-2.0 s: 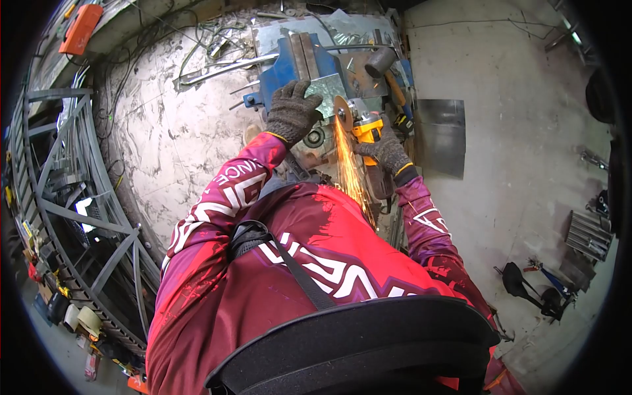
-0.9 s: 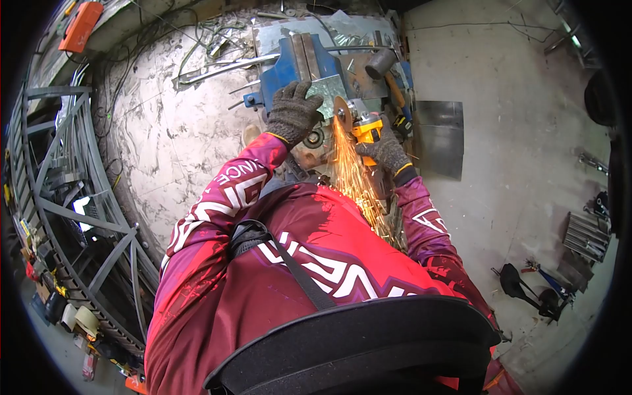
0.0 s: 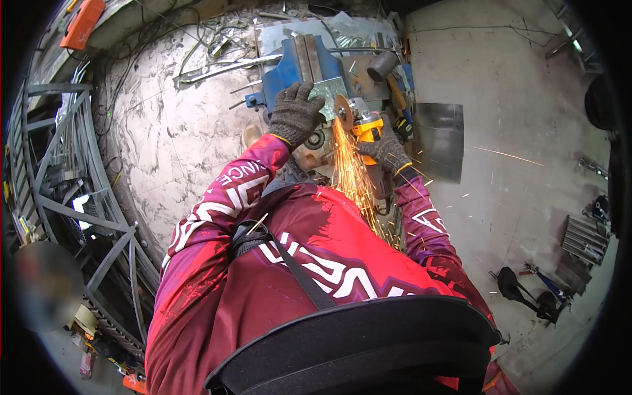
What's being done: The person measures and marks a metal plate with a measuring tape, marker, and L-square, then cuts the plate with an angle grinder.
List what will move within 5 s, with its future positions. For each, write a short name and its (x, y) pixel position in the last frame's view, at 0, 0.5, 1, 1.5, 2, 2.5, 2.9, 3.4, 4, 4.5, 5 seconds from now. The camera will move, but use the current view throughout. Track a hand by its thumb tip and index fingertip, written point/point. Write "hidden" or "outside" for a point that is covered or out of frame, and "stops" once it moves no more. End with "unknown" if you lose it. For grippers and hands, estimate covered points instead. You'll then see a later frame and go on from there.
yellow angle grinder: (368, 132) (368, 132) (368, 131) (368, 130) (368, 128) (367, 127) (367, 126) (366, 124) stops
right hand: (356, 150)/(373, 115) (358, 148)/(375, 114) (356, 146)/(372, 112) (355, 145)/(373, 112) (355, 142)/(372, 108) (355, 142)/(371, 108) (355, 140)/(372, 109) (355, 138)/(372, 106) stops

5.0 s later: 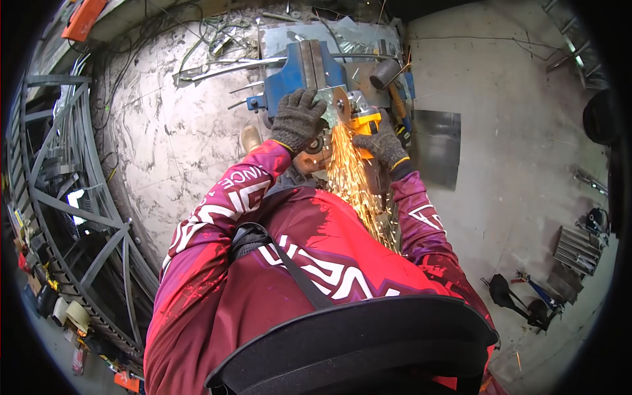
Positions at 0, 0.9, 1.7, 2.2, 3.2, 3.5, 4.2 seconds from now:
yellow angle grinder: (366, 126) (365, 125) (364, 119) (364, 119) (369, 127) (382, 157) (390, 152)
square galvanized metal plate: hidden hidden (328, 108) (329, 108) (329, 107) (323, 111) (340, 147)
right hand: (353, 141)/(373, 110) (353, 140)/(375, 106) (352, 135)/(374, 103) (352, 134)/(374, 103) (357, 140)/(372, 108) (370, 168)/(386, 140) (381, 165)/(407, 134)

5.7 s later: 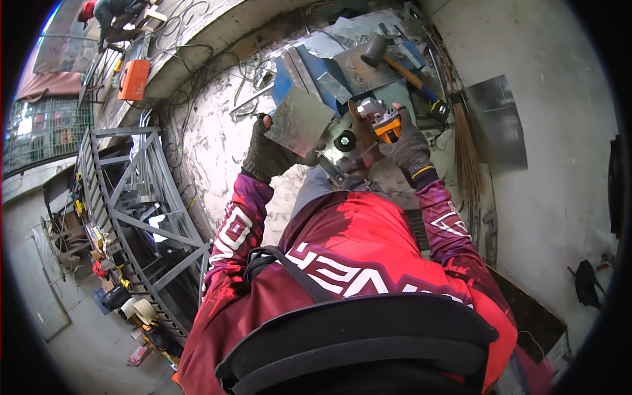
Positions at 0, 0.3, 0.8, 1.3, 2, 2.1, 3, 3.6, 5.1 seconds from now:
yellow angle grinder: (387, 128) (387, 129) (389, 133) (381, 128) (399, 137) (401, 137) (435, 118) (435, 122) (405, 126)
square galvanized metal plate: (299, 121) (296, 112) (308, 101) (323, 118) (314, 104) (313, 104) (313, 107) (313, 107) hidden
left hand: (264, 115)/(307, 107) (261, 108)/(305, 103) (314, 131)/(293, 93) (314, 142)/(316, 105) (315, 110)/(291, 93) (314, 111)/(287, 94) (431, 183)/(430, 160) (427, 183)/(421, 155) unknown
right hand: (384, 148)/(396, 105) (378, 144)/(394, 104) (375, 148)/(390, 111) (372, 145)/(385, 107) (387, 150)/(402, 116) (388, 150)/(404, 118) (442, 119)/(428, 108) (429, 128)/(424, 118) (401, 130)/(407, 134)

